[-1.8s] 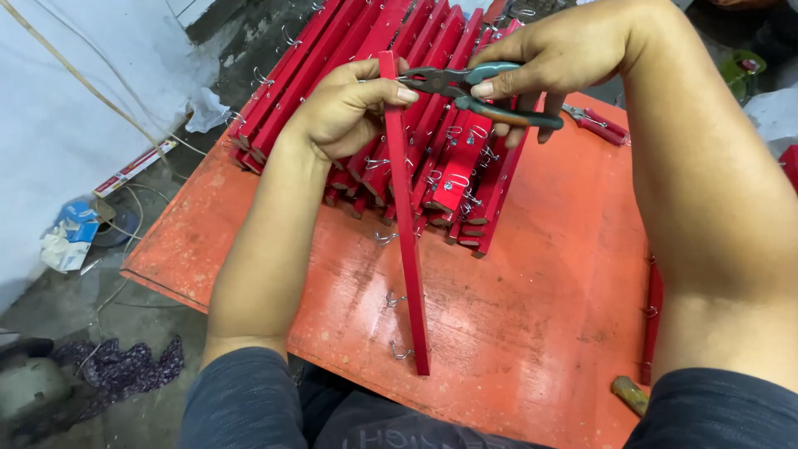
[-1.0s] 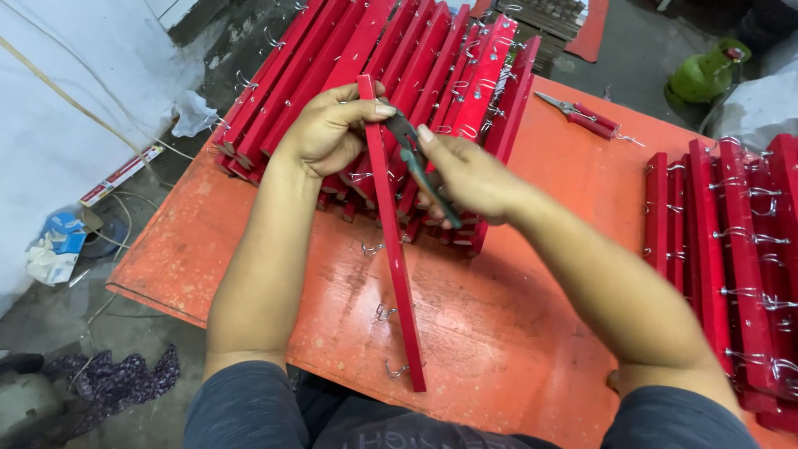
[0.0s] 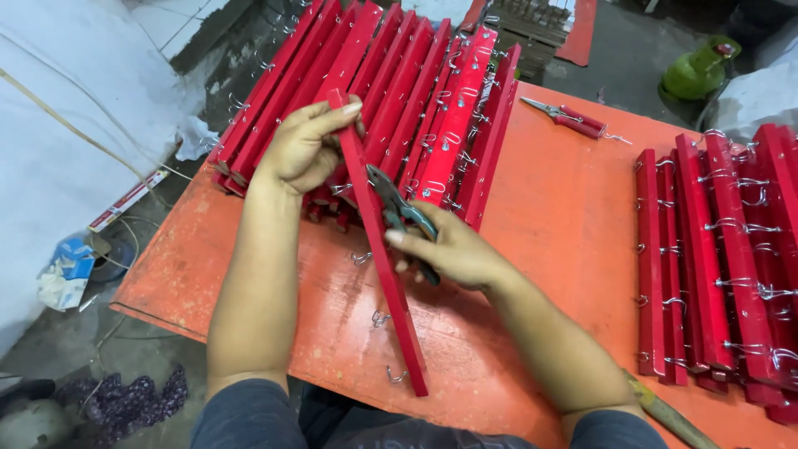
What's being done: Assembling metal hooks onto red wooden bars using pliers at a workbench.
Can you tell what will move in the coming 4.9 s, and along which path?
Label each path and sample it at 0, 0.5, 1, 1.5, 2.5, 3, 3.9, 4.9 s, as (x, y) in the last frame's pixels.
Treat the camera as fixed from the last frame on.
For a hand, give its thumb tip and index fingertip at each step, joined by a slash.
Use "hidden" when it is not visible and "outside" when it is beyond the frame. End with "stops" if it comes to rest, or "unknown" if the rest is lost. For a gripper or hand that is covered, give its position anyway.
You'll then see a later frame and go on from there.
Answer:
teal-handled pliers: (401, 215) (414, 201) (423, 195) (472, 161) (423, 104) (330, 69) (311, 83) (392, 34)
red wooden bar with hooks: (378, 243) (399, 243) (409, 241) (437, 205) (378, 132) (297, 103) (275, 77) (338, 44)
left hand: (354, 109)/(357, 105) (370, 109)/(371, 100) (371, 106)/(359, 89) (449, 228)/(428, 181) (380, 126)/(377, 105) (317, 118)/(319, 87) (288, 66)/(291, 61) (286, 60)/(272, 37)
right hand: (392, 240)/(390, 215) (398, 249)/(404, 209) (407, 242)/(410, 206) (442, 189)/(457, 189) (382, 140)/(402, 124) (310, 89)/(326, 93) (295, 96)/(299, 102) (386, 31)/(382, 36)

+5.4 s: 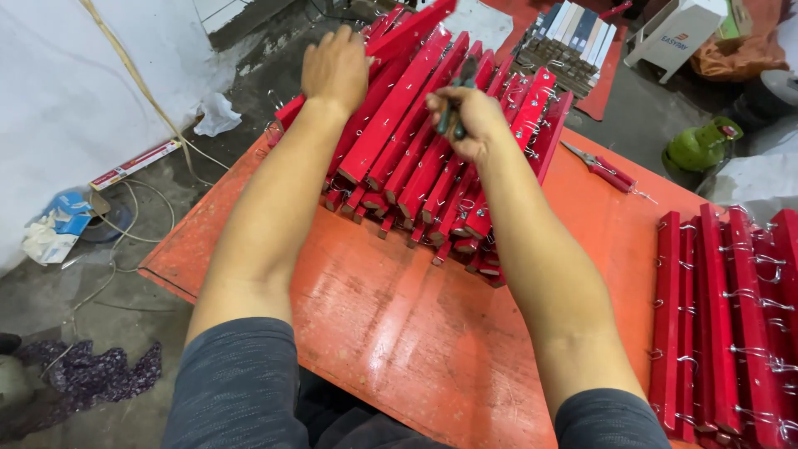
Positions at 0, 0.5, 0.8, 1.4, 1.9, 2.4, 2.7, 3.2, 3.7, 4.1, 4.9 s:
teal-handled pliers: (456, 97) (436, 105) (429, 104) (476, 149) (565, 196) (578, 220) (641, 294) outside outside outside outside
red wooden bar with hooks: (368, 60) (352, 73) (346, 82) (339, 95) (339, 95) hidden hidden hidden hidden hidden hidden
red wooden bar with hooks: hidden hidden hidden hidden hidden hidden hidden outside outside outside (794, 333)
left hand: (369, 59)/(357, 48) (351, 72)/(354, 56) (362, 70)/(369, 69) (434, 108)/(418, 92) (534, 184)/(526, 173) (549, 197)/(546, 188) (588, 231)/(584, 225) outside/(787, 324) outside outside/(794, 297) (795, 318)/(782, 298)
right hand: (444, 91)/(445, 91) (425, 118)/(423, 118) (416, 127)/(413, 127) (461, 155)/(458, 152) (552, 217)/(556, 204) (567, 240)/(565, 241) (635, 312)/(635, 306) outside outside outside outside

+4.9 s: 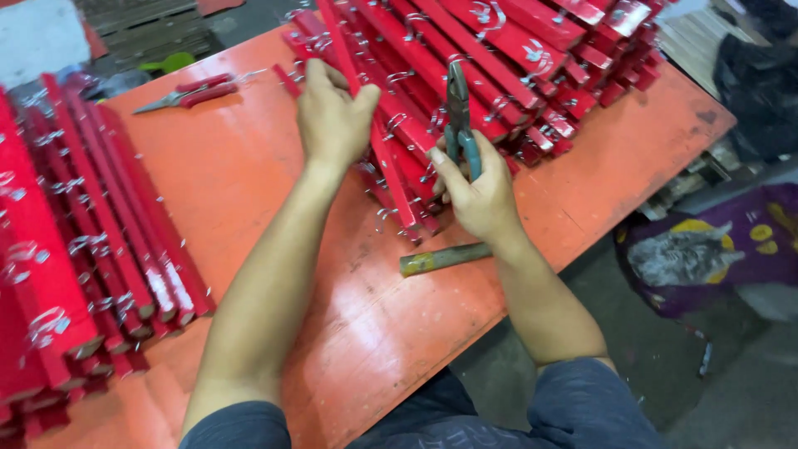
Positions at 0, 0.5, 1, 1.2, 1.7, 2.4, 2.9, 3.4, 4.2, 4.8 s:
teal-handled pliers: (459, 122) (404, 150) (384, 158) (386, 157) (389, 149) (382, 153) (373, 162) (233, 167) (109, 234) (95, 300)
red wooden bar with hooks: (367, 112) (344, 138) (346, 136) (349, 132) (352, 131) (336, 141) (270, 182) (186, 252) (75, 318) (70, 375)
left hand: (366, 92)/(344, 87) (359, 130)/(328, 122) (353, 114)/(326, 113) (355, 106)/(329, 109) (351, 103)/(330, 112) (336, 124)/(317, 130) (279, 178)/(254, 172) (226, 260)/(196, 255) outside outside
right hand: (435, 153)/(439, 149) (385, 182)/(394, 178) (385, 200)/(362, 182) (362, 199)/(362, 165) (355, 190)/(366, 172) (348, 200)/(367, 175) (347, 196)/(364, 175) (198, 196)/(225, 181) (100, 295)/(117, 257) (100, 358)/(106, 318)

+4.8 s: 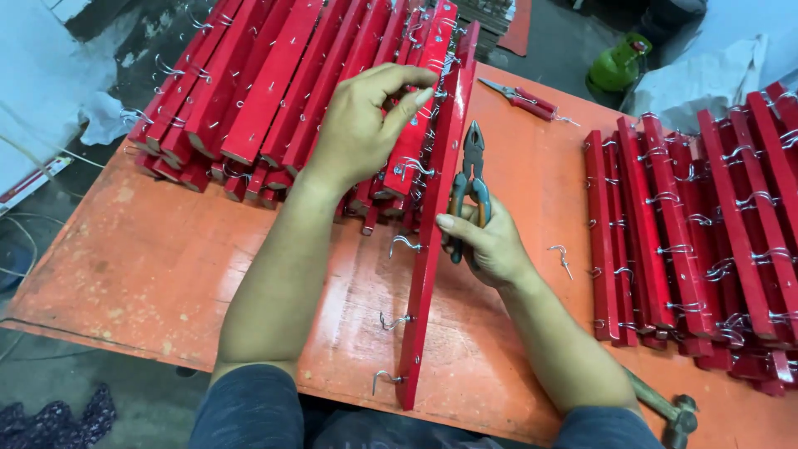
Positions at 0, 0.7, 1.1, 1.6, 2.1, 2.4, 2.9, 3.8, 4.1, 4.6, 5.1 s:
teal-handled pliers: (470, 185) (436, 193) (444, 176) (459, 111) (457, 145) (454, 146) (455, 142) (449, 141) (451, 168) (462, 179) (467, 180)
red wooden bar with hooks: (438, 215) (409, 250) (412, 243) (422, 250) (431, 246) (434, 246) (427, 249) (414, 254) (410, 257) (422, 261) (425, 265)
left hand: (427, 91)/(435, 78) (385, 48)/(431, 94) (398, 56)/(431, 90) (412, 69)/(448, 98) (411, 70)/(439, 94) (420, 77)/(444, 98) (409, 75)/(442, 102) (391, 69)/(421, 112) (406, 82)/(411, 118) (428, 90)/(427, 128) (433, 99)/(433, 134)
right hand: (439, 218)/(450, 197) (415, 246)/(417, 213) (434, 210)/(431, 197) (439, 129)/(455, 129) (451, 158)/(457, 168) (443, 162)/(458, 168) (442, 162)/(452, 167) (445, 160)/(454, 175) (456, 176)/(449, 190) (478, 187)/(465, 201) (481, 186)/(473, 203)

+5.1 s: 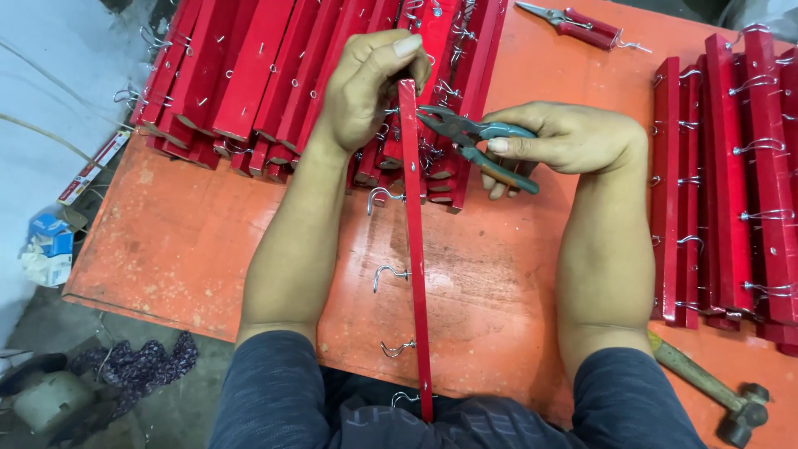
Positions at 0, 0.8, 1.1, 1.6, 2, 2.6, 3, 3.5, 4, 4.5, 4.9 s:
teal-handled pliers: (474, 140) (467, 136) (447, 139) (412, 139) (406, 137) (403, 136) (454, 85) (471, 70) (466, 69) (447, 80) (441, 83)
red wooden bar with hooks: (415, 247) (409, 242) (401, 240) (401, 223) (395, 222) (389, 215) (427, 145) (436, 132) (432, 132) (412, 146) (408, 154)
left hand: (413, 43)/(423, 88) (397, 24)/(415, 75) (373, 9)/(395, 64) outside/(359, 41) outside/(352, 31) outside/(348, 12) (320, 30)/outside (400, 84)/(403, 64) (352, 2)/(397, 2) outside outside
right hand: (490, 147)/(484, 167) (474, 138)/(494, 174) (458, 114)/(472, 188) (424, 110)/(434, 193) (412, 127)/(421, 181) (378, 186)/(403, 163) (421, 135)/(446, 125) (434, 108)/(439, 92) (430, 114)/(452, 101) (414, 135)/(435, 112) (407, 142)/(426, 113)

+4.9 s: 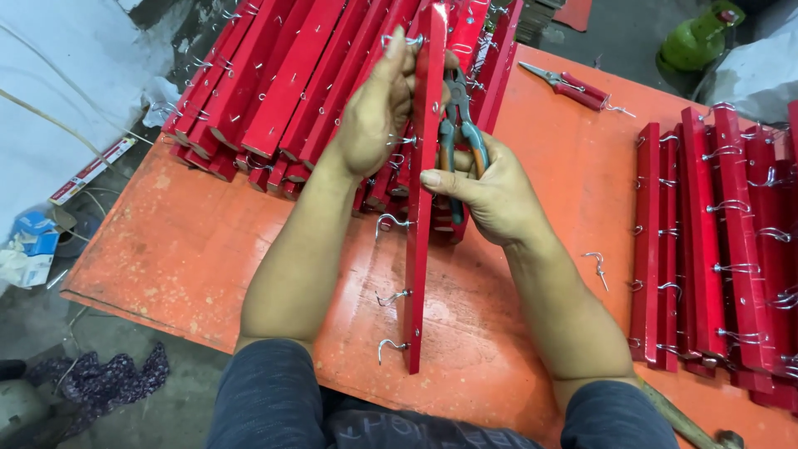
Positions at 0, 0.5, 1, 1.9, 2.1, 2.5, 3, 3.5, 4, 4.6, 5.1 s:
teal-handled pliers: (459, 130) (484, 151) (477, 190) (480, 189) (472, 193) (431, 198) (437, 194) (440, 170) (515, 125) (492, 137) (476, 145)
red wooden bar with hooks: (425, 187) (415, 200) (419, 207) (415, 213) (409, 210) (401, 189) (397, 191) (407, 169) (478, 147) (460, 146) (446, 148)
left hand: (390, 40)/(456, 56) (421, 80)/(449, 68) (437, 101)/(453, 80) (450, 120)/(437, 107) (438, 113)/(434, 99) (412, 86)/(408, 78) (380, 50)/(405, 81) (329, 26)/(392, 12) (444, 145)/(452, 116) (383, 62)/(466, 57) (425, 89)/(458, 62)
right hand: (425, 177)/(443, 153) (487, 161)/(484, 183) (492, 201)/(478, 214) (486, 197)/(488, 217) (475, 188)/(488, 221) (450, 173)/(440, 242) (443, 194)/(425, 217) (414, 213)/(427, 191) (478, 155)/(490, 155) (453, 175)/(467, 163) (439, 183)/(451, 167)

